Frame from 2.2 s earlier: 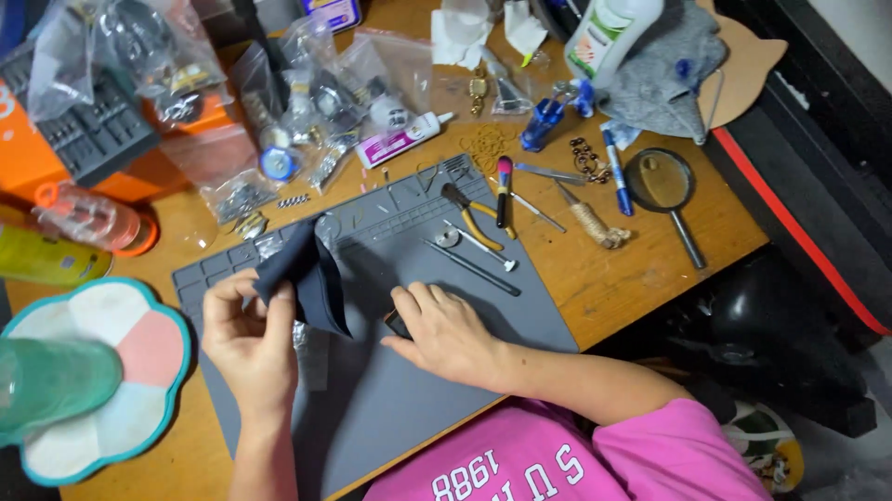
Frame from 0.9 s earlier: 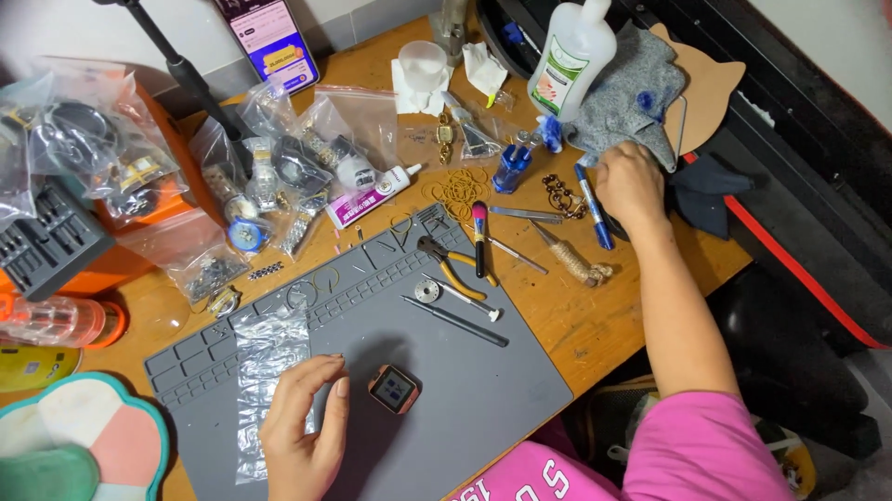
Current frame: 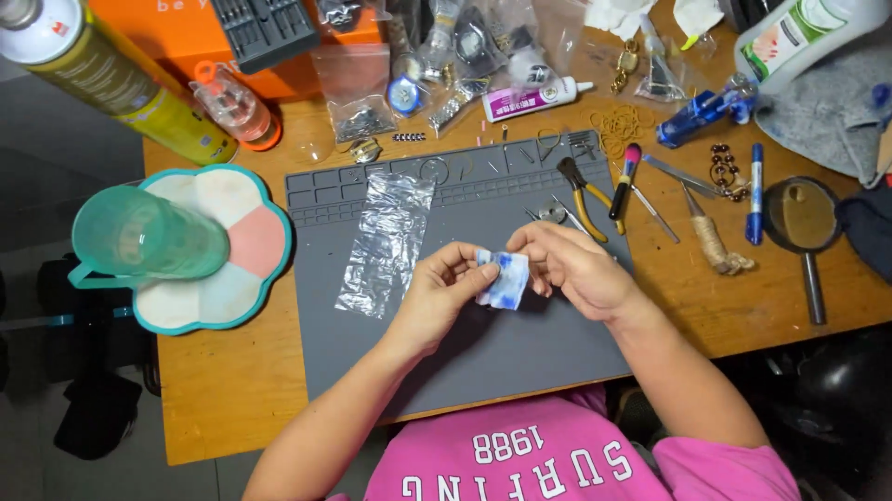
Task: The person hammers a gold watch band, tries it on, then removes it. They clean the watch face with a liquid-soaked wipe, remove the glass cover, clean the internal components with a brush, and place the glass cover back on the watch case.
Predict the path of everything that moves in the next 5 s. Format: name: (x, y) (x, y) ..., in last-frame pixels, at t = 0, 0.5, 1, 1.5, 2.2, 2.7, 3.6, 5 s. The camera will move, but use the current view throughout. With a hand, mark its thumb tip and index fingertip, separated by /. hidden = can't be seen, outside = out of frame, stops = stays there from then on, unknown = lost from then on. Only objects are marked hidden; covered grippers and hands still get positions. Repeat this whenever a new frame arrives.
blue-stained square wipe: (503, 278) (498, 278) (400, 203) (370, 185) (529, 284) (525, 180) (528, 208) (570, 217)
white plastic bottle with green label: (806, 35) (806, 35) (821, 17) (695, 70) (482, 214) (477, 213) (470, 229) (486, 227)
small white bottle cap: outside outside outside (771, 28) (501, 188) (498, 190) (506, 217) (531, 222)
left hand: (495, 267)/(494, 260) (497, 278)/(497, 272) (395, 209)/(377, 199) (357, 198)/(334, 171) (511, 292)/(511, 273) (501, 252)/(449, 171) (486, 263)/(456, 200) (483, 254)/(463, 200)
right hand: (537, 231)/(511, 248) (622, 199)/(609, 187) (818, 14)/outside (748, 96)/(717, 81) (498, 297)/(512, 263) (467, 195)/(533, 169) (517, 241)/(515, 192) (509, 254)/(574, 205)

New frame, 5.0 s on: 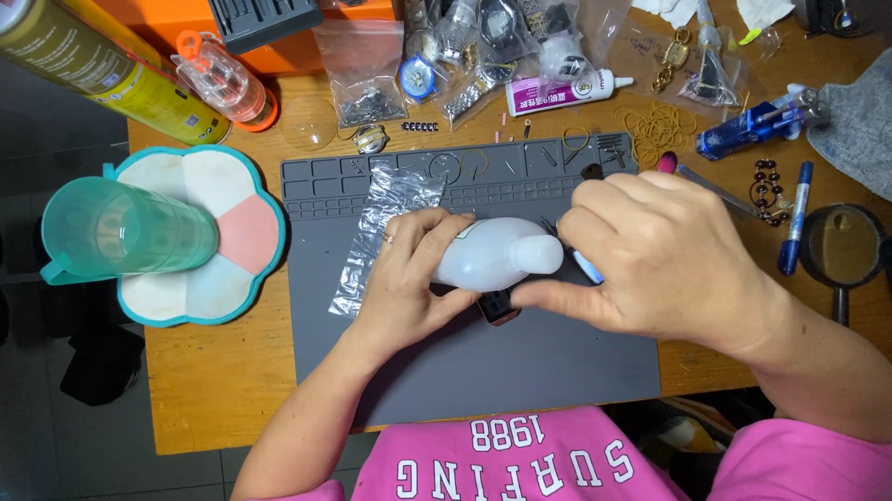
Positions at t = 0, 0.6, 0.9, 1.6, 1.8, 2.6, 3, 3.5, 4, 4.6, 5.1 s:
blue-stained square wipe: (587, 266) (578, 323) (639, 270) (545, 257) (532, 250) (539, 247) (554, 276) (503, 309) (510, 314) stops
white plastic bottle with green label: (491, 255) (476, 241) (469, 241) (432, 247) (426, 245) (427, 228) (443, 218) (449, 217) (451, 215) (482, 253) (487, 260)
small white bottle cap: (541, 255) (568, 313) (571, 318) (571, 318) (571, 318) (571, 318) (571, 318) (571, 318) (571, 318) hidden hidden
left hand: (484, 279)/(467, 219) (480, 269)/(456, 208) (457, 246)/(469, 211) (444, 245)/(482, 227) (438, 246)/(482, 230) (436, 235)/(478, 215) (465, 250)/(404, 193) (472, 253)/(418, 187) (469, 253)/(425, 184) (482, 282)/(467, 220) (483, 286)/(472, 226)
right hand: (513, 300)/(593, 248) (575, 329)/(576, 302) (648, 282)/(649, 225) (551, 274)/(543, 244) (536, 267)/(534, 235) (541, 264)/(534, 233) (561, 304)/(550, 270) (519, 325)/(489, 307) (566, 345)/(558, 299) (549, 280)/(502, 272) (492, 282)/(574, 280)

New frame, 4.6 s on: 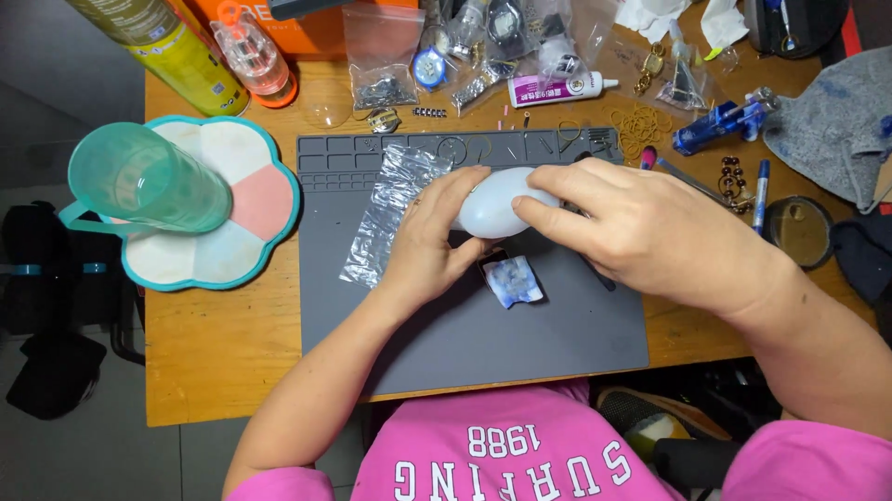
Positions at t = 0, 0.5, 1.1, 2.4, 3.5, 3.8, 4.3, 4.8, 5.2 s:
white plastic bottle with green label: (499, 205) (502, 210) (507, 221) (856, 29) (836, 48) (836, 48) (836, 48) (836, 48) hidden
crumpled white tissue: (723, 24) (723, 24) (723, 24) (723, 24) (723, 40) (755, 29) (420, 251) (350, 421) outside
small crumpled blue-stained wad: (753, 120) (753, 120) (753, 120) (753, 120) (779, 72) (789, 54) (454, 294) (363, 420) (309, 493)
left hand: (494, 238)/(485, 175) (496, 241)/(489, 181) (499, 243)/(499, 189) (455, 204)/(453, 172) (455, 198)/(458, 180) (460, 199)/(464, 181) (436, 297)/(441, 253) unknown
right hand: (568, 209)/(528, 200) (516, 216)/(588, 212) (541, 246)/(551, 216) (845, 50)/outside (733, 79)/(728, 85) (811, 39)/(798, 40) (496, 281)/(473, 280) (524, 346)/(503, 341) (500, 305)/(503, 276)

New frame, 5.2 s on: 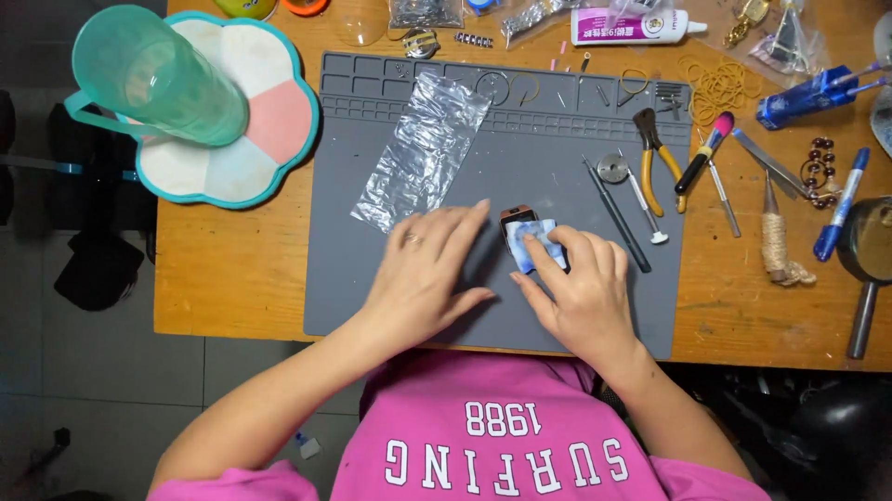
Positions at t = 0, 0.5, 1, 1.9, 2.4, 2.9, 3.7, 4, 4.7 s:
blue-stained square wipe: (534, 244) (574, 215) (546, 223) (541, 214) (537, 215) (546, 214) (550, 259) (633, 249) (572, 205)
rose-gold square watch case: (519, 220) (531, 230) (525, 230) (526, 233) (525, 233) (529, 230) stops
left hand: (486, 293)/(481, 208) (521, 259)/(523, 170) (516, 258)/(521, 170) (512, 257)/(522, 169) (510, 256)/(520, 167) (512, 255)/(521, 166) (513, 254)/(523, 163) (519, 255)/(530, 165) (515, 254)/(522, 162)
right hand: (519, 271)/(527, 239) (588, 231)/(576, 209) (568, 241)/(533, 218) (562, 228)/(530, 211) (560, 227)/(528, 209) (573, 229)/(539, 212) (585, 255)/(553, 251) (660, 248)/(635, 212) (590, 213)/(579, 195)

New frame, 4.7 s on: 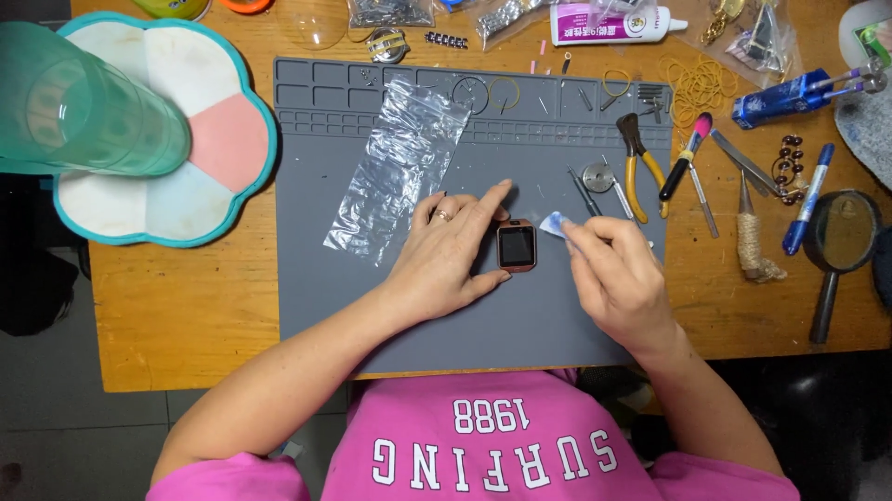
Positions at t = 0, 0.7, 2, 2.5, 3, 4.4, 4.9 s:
blue-stained square wipe: (556, 224) (508, 234) (582, 280) (884, 96) (831, 101) stops
rose-gold square watch case: (516, 246) (506, 248) (521, 248) (521, 239) (522, 235) (481, 252) (489, 245)
left hand: (500, 278)/(504, 184) (497, 276)/(500, 178) (511, 280)/(508, 190) (505, 263)/(520, 195) (505, 260)/(523, 196) (473, 278)/(480, 233) (476, 269)/(482, 208)
right hand: (578, 239)/(568, 222) (533, 274)/(499, 249) (600, 289)/(580, 269) (869, 110)/(887, 80) (842, 110)/(846, 92) (550, 192)/(531, 189) (494, 188)/(499, 139)

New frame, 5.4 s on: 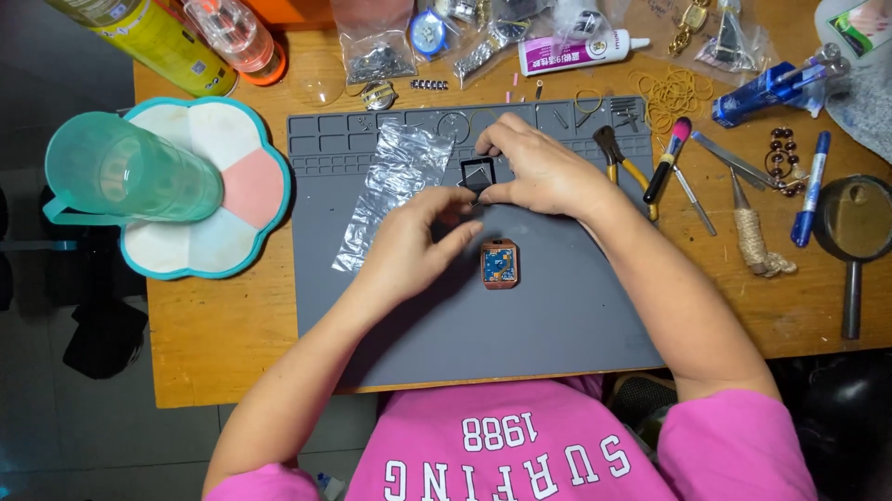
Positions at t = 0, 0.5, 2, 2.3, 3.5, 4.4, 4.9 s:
dark navy cleaning cloth: outside outside hidden (534, 262) (524, 249) outside hidden
black-framed watch glass cover: (477, 173) (461, 212) (492, 205) (521, 212) hidden hidden hidden
left hand: (477, 232)/(475, 199) (473, 225)/(468, 207) (481, 226)/(493, 196) (515, 255)/(528, 203) (494, 215)/(523, 228) outside outside
right hand: (485, 200)/(484, 157) (482, 208)/(478, 200) (779, 230)/(773, 195) (537, 228)/(525, 218) (500, 240)/(511, 205) outside unknown

